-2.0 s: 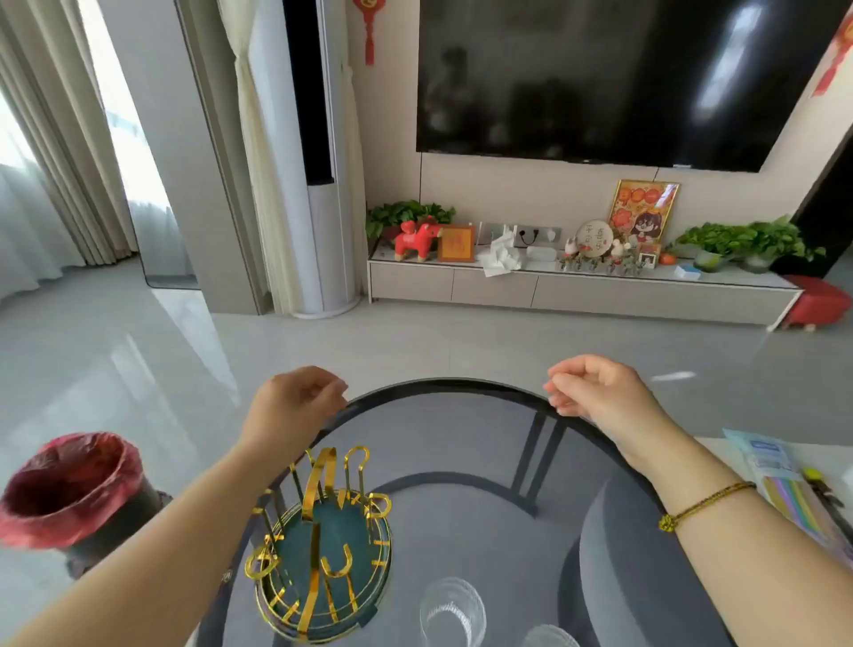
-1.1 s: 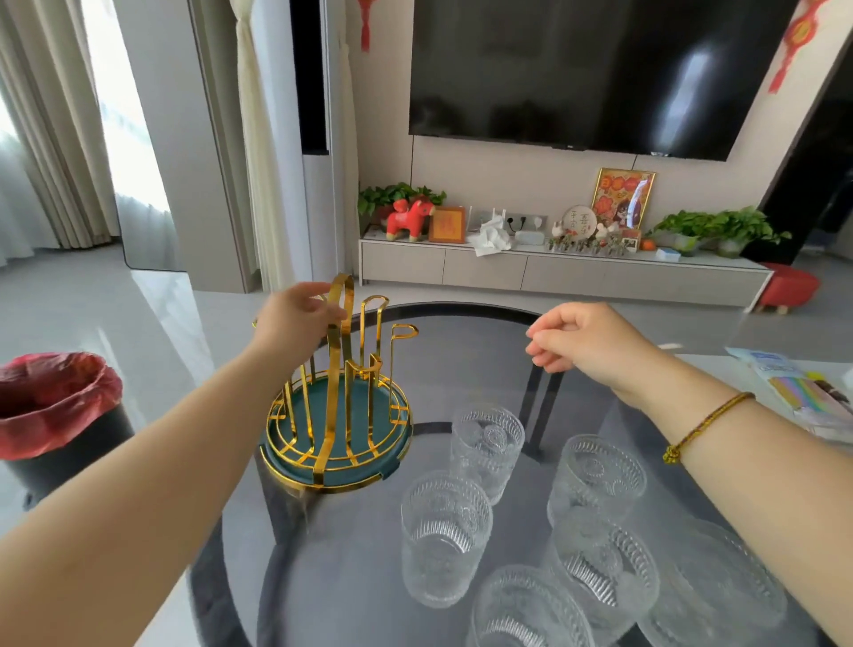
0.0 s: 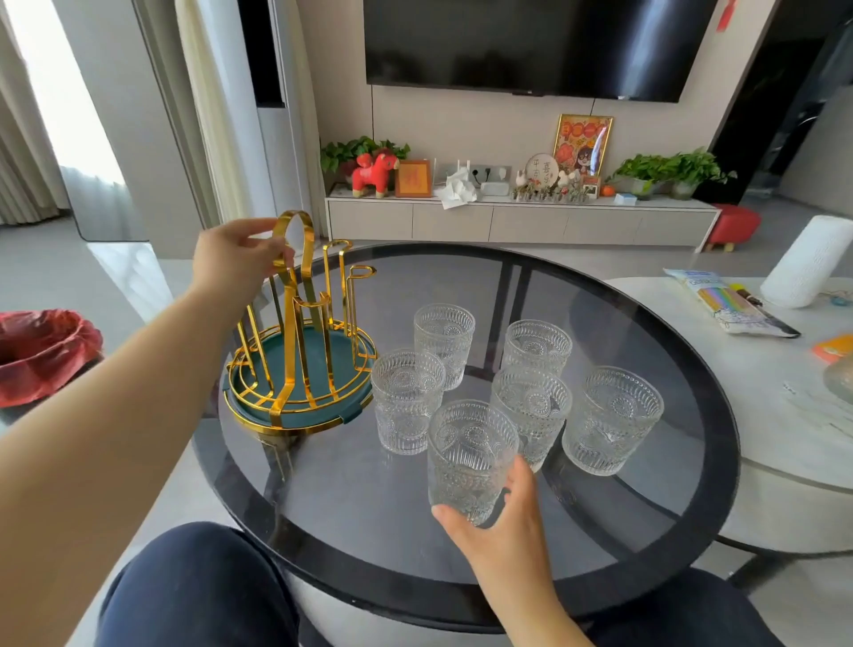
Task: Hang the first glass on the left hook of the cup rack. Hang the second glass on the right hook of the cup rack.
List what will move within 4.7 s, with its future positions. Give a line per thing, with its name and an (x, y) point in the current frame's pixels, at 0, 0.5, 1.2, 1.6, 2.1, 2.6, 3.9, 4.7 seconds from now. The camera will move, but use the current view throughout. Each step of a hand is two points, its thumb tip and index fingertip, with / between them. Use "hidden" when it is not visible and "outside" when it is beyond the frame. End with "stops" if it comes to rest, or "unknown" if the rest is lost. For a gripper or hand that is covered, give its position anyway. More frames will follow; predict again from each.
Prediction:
clear ribbed glass: (471, 460) (472, 459) (425, 258) (343, 270) (325, 319) (323, 332) (318, 327) (318, 327)
clear ribbed glass: (408, 400) (408, 400) (408, 400) (408, 400) (408, 400) (408, 400) (409, 397) (413, 315)
left hand: (282, 234)/(277, 215) (283, 229)/(279, 215) (292, 229)/(296, 204) (297, 226)/(298, 201) (289, 227)/(288, 201) (289, 230)/(291, 207) stops
right hand: (428, 512)/(493, 444) (422, 506)/(476, 447) (405, 286)/(426, 195) (326, 275)/(310, 210) (301, 327)/(296, 259) (297, 339)/(296, 267) (364, 438)/(436, 376) (376, 357)/(426, 290)

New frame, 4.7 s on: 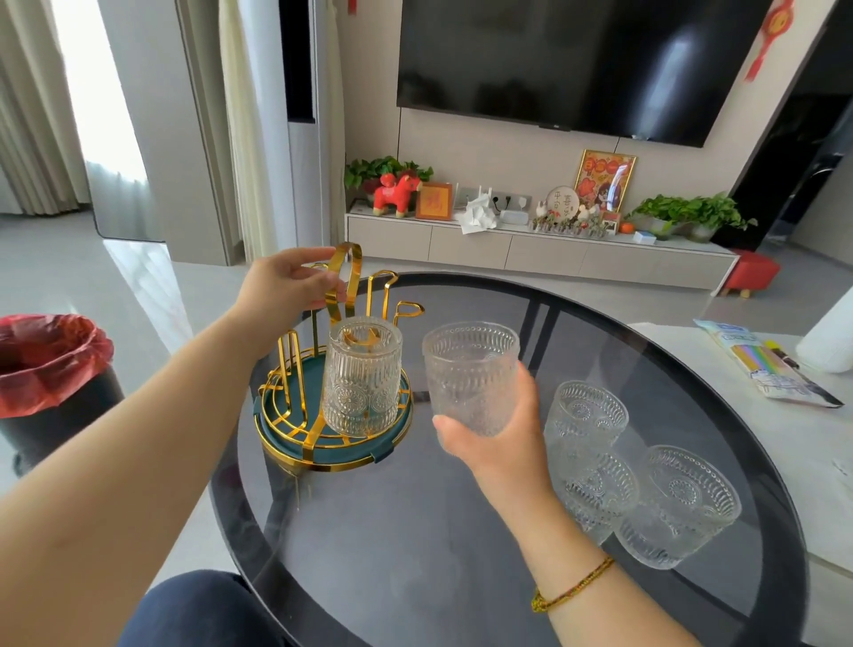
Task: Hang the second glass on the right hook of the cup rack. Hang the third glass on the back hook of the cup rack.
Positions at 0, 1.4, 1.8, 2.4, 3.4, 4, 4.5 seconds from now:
clear ribbed glass: (472, 378) (411, 326) (413, 357) (410, 344) stops
right hand: (428, 421)/(487, 351) (413, 306)/(368, 302) (408, 329)/(383, 326) (412, 359)/(383, 289) (389, 328)/(412, 263) (429, 424)/(473, 390) (440, 420)/(519, 395)

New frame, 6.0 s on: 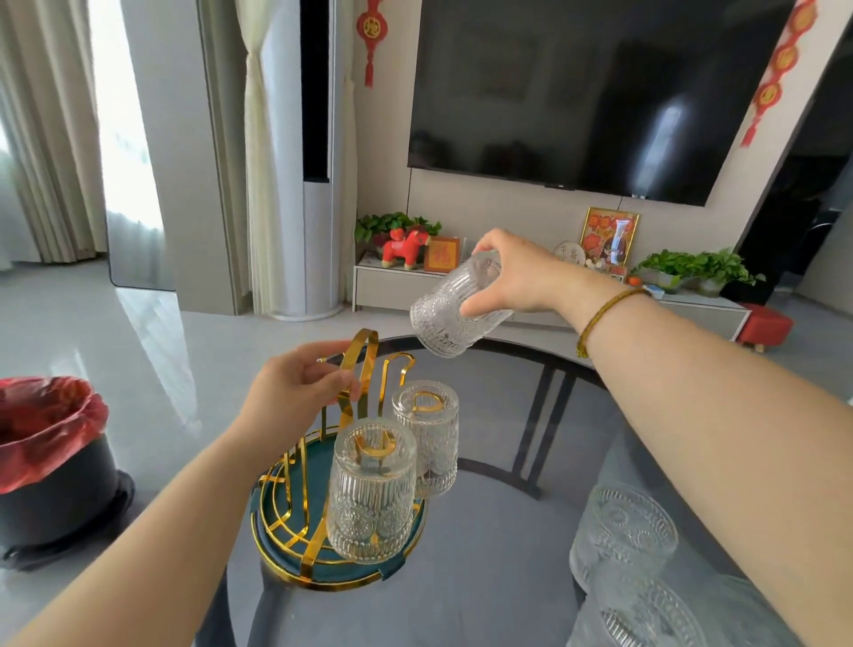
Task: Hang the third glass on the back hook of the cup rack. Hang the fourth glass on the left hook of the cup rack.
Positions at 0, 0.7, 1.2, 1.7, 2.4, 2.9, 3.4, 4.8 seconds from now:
clear ribbed glass: (460, 307) (407, 355) (392, 377) (393, 378) (408, 388) stops
clear ribbed glass: (637, 616) (637, 616) (637, 616) (637, 616) (637, 616) (637, 616) (621, 628) (398, 269)
left hand: (354, 366)/(361, 343) (352, 365)/(359, 342) (353, 362)/(359, 340) (353, 363)/(363, 335) (369, 372)/(376, 343) (369, 382)/(367, 348) (372, 382)/(368, 346) (309, 411)/(322, 403)
right hand: (453, 311)/(466, 254) (387, 358)/(394, 289) (372, 388)/(393, 327) (367, 375)/(394, 324) (582, 484)/(588, 432) outside outside/(646, 619) (385, 285)/(418, 226)

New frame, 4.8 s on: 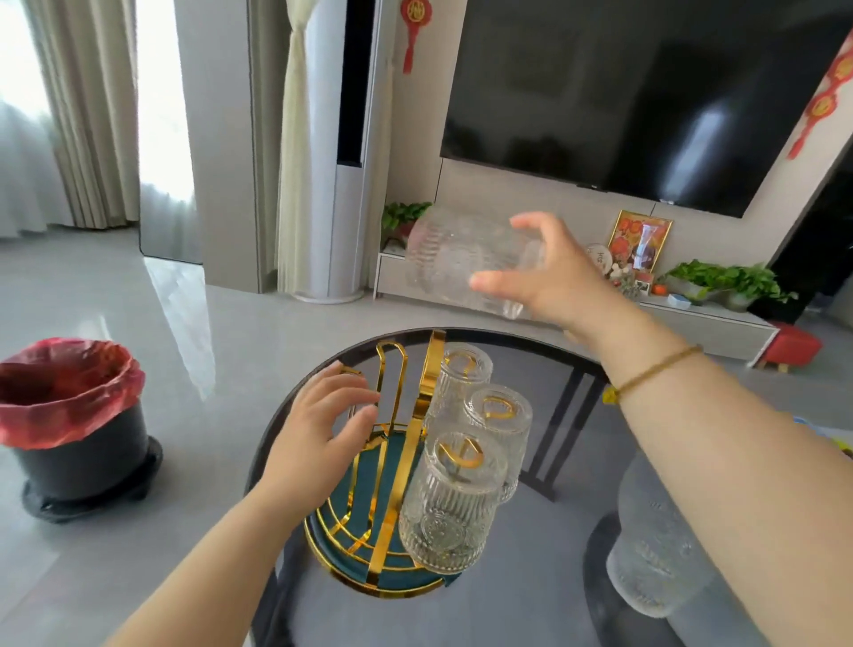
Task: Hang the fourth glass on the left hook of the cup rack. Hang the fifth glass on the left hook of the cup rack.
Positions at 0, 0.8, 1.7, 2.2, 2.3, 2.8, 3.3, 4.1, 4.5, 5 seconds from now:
clear ribbed glass: (473, 263) (385, 350) (389, 375) (394, 386) stops
clear ribbed glass: (660, 560) (660, 560) (660, 560) (660, 560) (660, 560) (660, 560) (674, 575) (597, 393) (457, 289) (377, 343)
left hand: (373, 398)/(387, 392) (373, 403)/(383, 427) (368, 407)/(383, 433) (371, 395)/(385, 416) (366, 408)/(379, 406) (501, 516)/(484, 455) (499, 513)/(490, 454) (472, 494)/(462, 437) (365, 458)/(343, 415) (369, 477)/(356, 430)
right hand: (464, 278)/(497, 220) (372, 357)/(375, 293) (374, 397)/(366, 330) (388, 328)/(383, 298) (436, 356)/(427, 323) outside outside (702, 521)/(725, 412) (520, 336)/(473, 247) (375, 323)/(302, 327)

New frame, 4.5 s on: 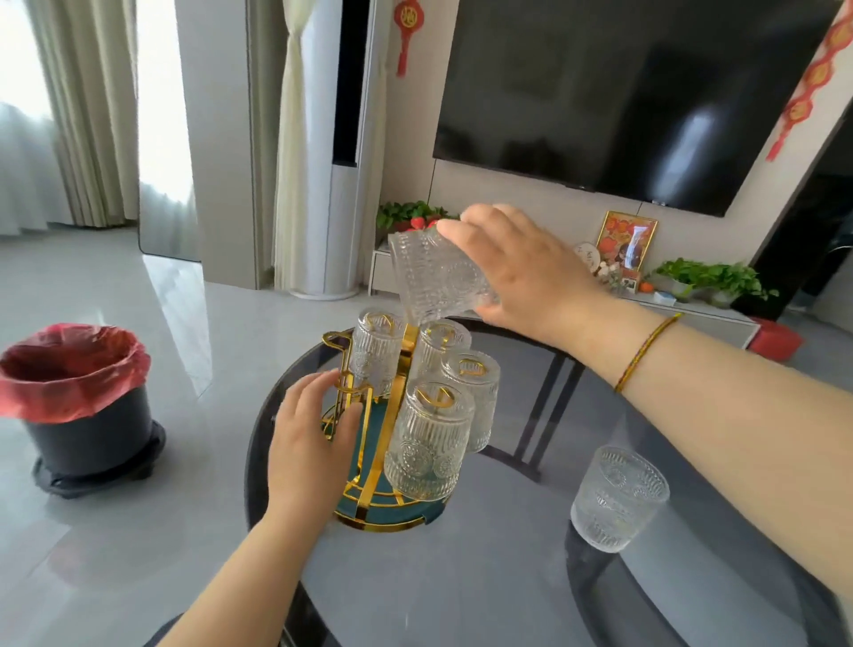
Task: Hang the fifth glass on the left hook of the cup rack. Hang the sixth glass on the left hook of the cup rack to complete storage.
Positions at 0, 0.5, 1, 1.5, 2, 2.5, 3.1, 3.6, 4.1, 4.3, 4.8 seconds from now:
clear ribbed glass: (440, 272) (367, 321) (350, 365) (338, 385) (334, 379) (326, 370) stops
clear ribbed glass: (617, 499) (617, 499) (617, 499) (617, 499) (617, 499) (617, 499) (617, 499) (617, 499) (617, 499) (616, 489) (622, 463)
left hand: (352, 401)/(334, 366) (356, 417)/(345, 379) (358, 417)/(348, 376) (347, 410)/(345, 372) (350, 409)/(351, 375) (349, 409)/(349, 374) (363, 416)/(351, 370) (472, 412)/(450, 371) (462, 426)/(452, 390) (472, 426)/(453, 392) (481, 422)/(454, 392)
right hand: (481, 294)/(440, 219) (361, 288)/(299, 291) (331, 338)/(285, 341) (334, 356)/(284, 355) (343, 381)/(289, 321) (305, 378)/(295, 321) (315, 334)/(314, 286) (627, 399)/(642, 382) (581, 527)/(666, 516) (571, 509)/(654, 500) (587, 491)/(640, 461)

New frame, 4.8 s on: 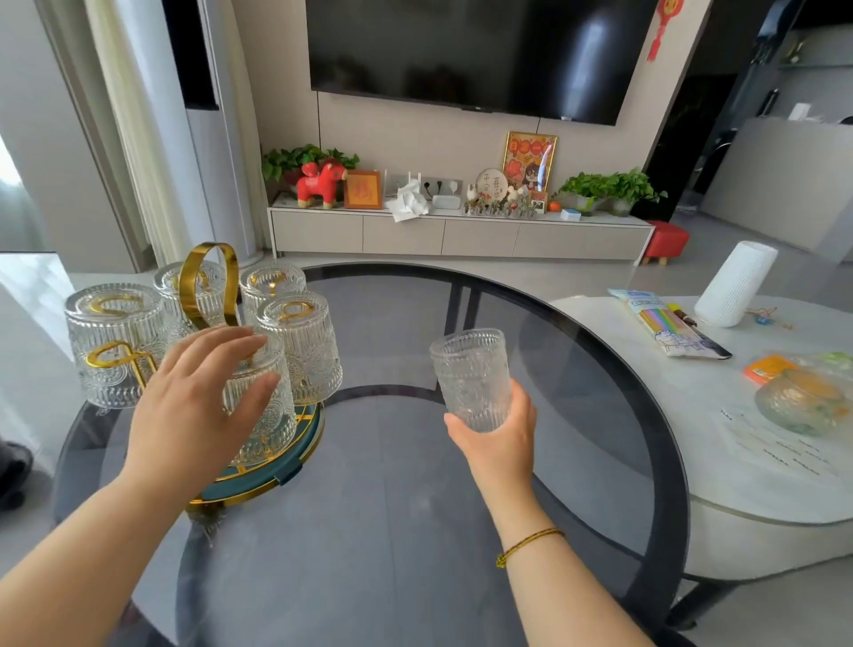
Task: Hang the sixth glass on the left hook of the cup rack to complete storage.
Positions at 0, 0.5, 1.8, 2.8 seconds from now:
clear ribbed glass: (473, 379) (350, 210) (92, 375) (84, 403)
left hand: (278, 368)/(261, 341) (263, 353)/(257, 344) (257, 437)/(242, 370) (268, 458)/(244, 385)
right hand: (444, 413)/(496, 373) (367, 276)/(390, 171) (139, 375)/(55, 317) (80, 312)/(56, 264)

